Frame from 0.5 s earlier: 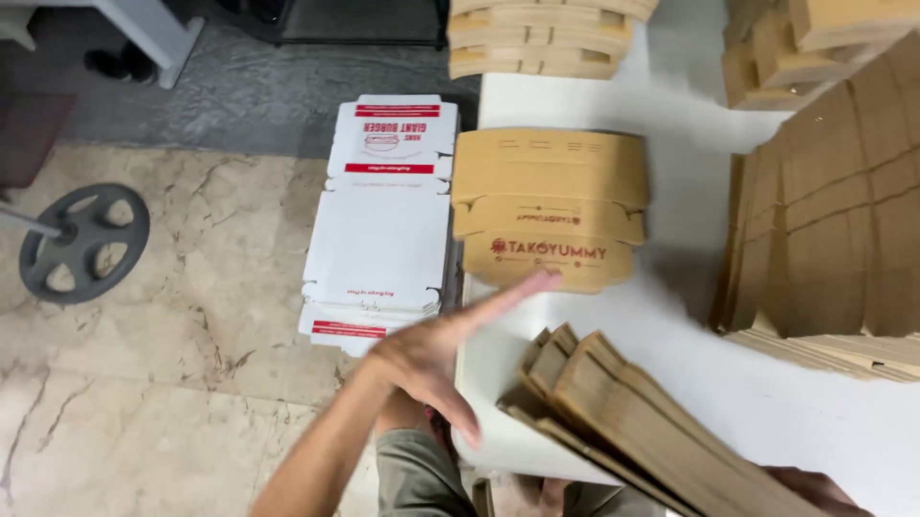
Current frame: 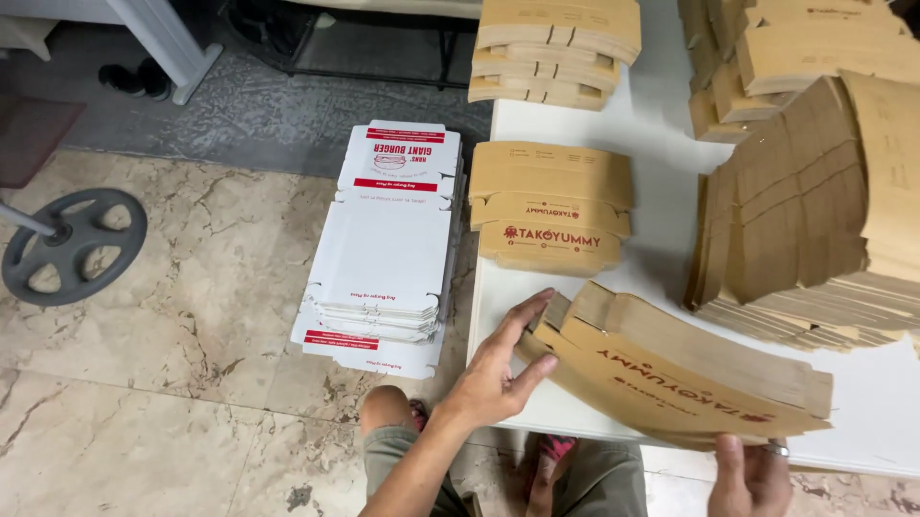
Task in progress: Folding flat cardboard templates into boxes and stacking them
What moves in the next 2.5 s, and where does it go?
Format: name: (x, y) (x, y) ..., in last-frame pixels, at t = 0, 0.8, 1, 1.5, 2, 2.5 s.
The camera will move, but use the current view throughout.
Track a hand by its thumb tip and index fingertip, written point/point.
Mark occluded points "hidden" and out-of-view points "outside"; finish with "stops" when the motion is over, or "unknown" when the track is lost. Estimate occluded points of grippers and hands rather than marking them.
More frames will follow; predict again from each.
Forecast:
bundle of brown Takoyummy cardboard templates: (676, 371) (574, 159) (555, 166) (547, 193) (556, 200) (556, 203)
left hand: (548, 356)/(546, 295) (502, 211)/(480, 182) (496, 176)/(481, 167) (499, 209)/(478, 206) (601, 125)/(557, 143) (615, 135)/(563, 150)
right hand: (727, 433)/(748, 417) (668, 198)/(663, 206) (637, 165)/(638, 179) (622, 211)/(629, 227) (561, 299)/(559, 300) (553, 282)/(555, 289)

